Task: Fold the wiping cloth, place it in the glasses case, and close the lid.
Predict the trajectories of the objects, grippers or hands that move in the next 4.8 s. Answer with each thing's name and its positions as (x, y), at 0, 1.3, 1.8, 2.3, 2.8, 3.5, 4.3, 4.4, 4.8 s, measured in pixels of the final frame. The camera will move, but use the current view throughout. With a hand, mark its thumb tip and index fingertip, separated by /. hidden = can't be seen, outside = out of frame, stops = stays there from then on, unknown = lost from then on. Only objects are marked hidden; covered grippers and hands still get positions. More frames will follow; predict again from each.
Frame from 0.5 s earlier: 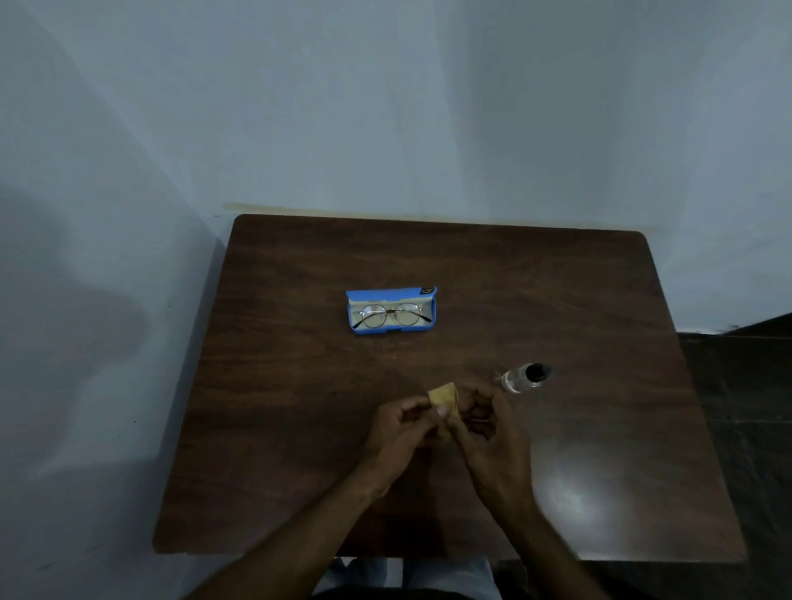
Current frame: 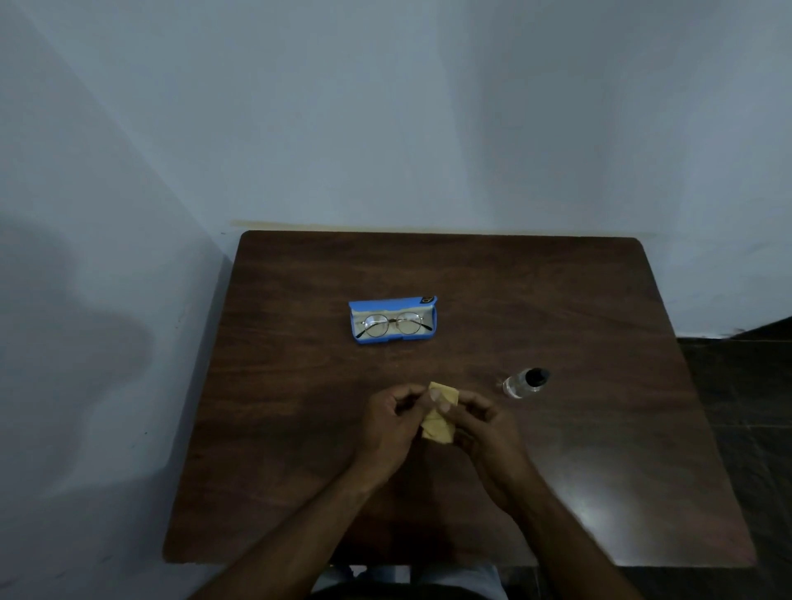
yellow wiping cloth: (441, 412) (396, 334) (389, 322) (390, 324) (389, 327) (390, 330) hidden hidden hidden
blue glasses case: (394, 320) (394, 320) (394, 320) (394, 320) (394, 320) (393, 326) (395, 329) (395, 329) (376, 256)
left hand: (434, 392)/(440, 391) (391, 338)/(384, 323) (386, 320)/(379, 316) (382, 323)/(382, 315) (384, 329)/(381, 316) (353, 305)/(348, 309) (360, 328)/(358, 306) (361, 328)/(357, 306) (345, 256)/(336, 237)
right hand: (443, 407)/(437, 394) (406, 339)/(411, 325) (403, 327)/(396, 318) (401, 328)/(399, 315) (399, 333)/(397, 323) (436, 292)/(431, 308) (426, 315)/(434, 305) (427, 315)/(435, 306) (413, 245)/(419, 237)

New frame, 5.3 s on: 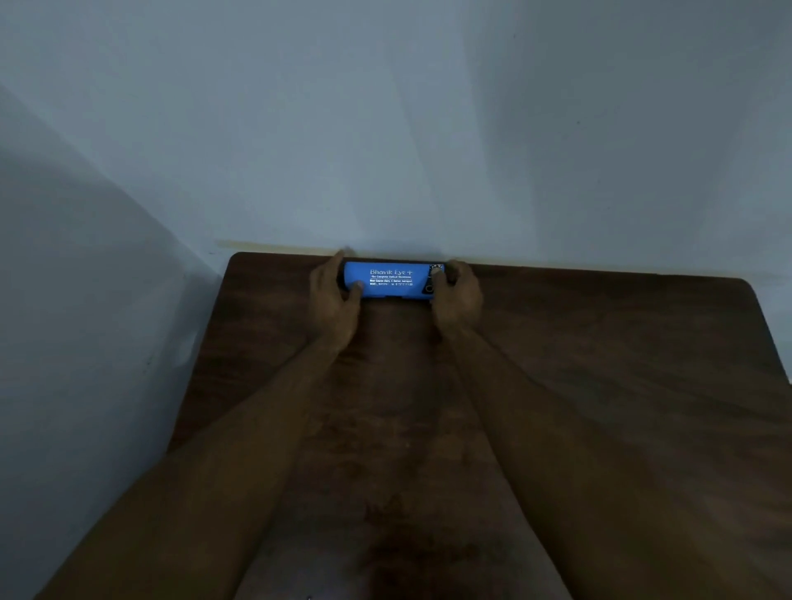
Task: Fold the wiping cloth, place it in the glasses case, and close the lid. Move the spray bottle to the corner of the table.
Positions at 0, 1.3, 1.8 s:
clear spray bottle with black top: hidden (589, 503) (519, 338)
left hand: (362, 283)/(342, 253) (408, 409)/(384, 366) (408, 407)/(385, 364)
right hand: (439, 271)/(446, 266) (559, 513)/(617, 498) (494, 348)/(528, 332)

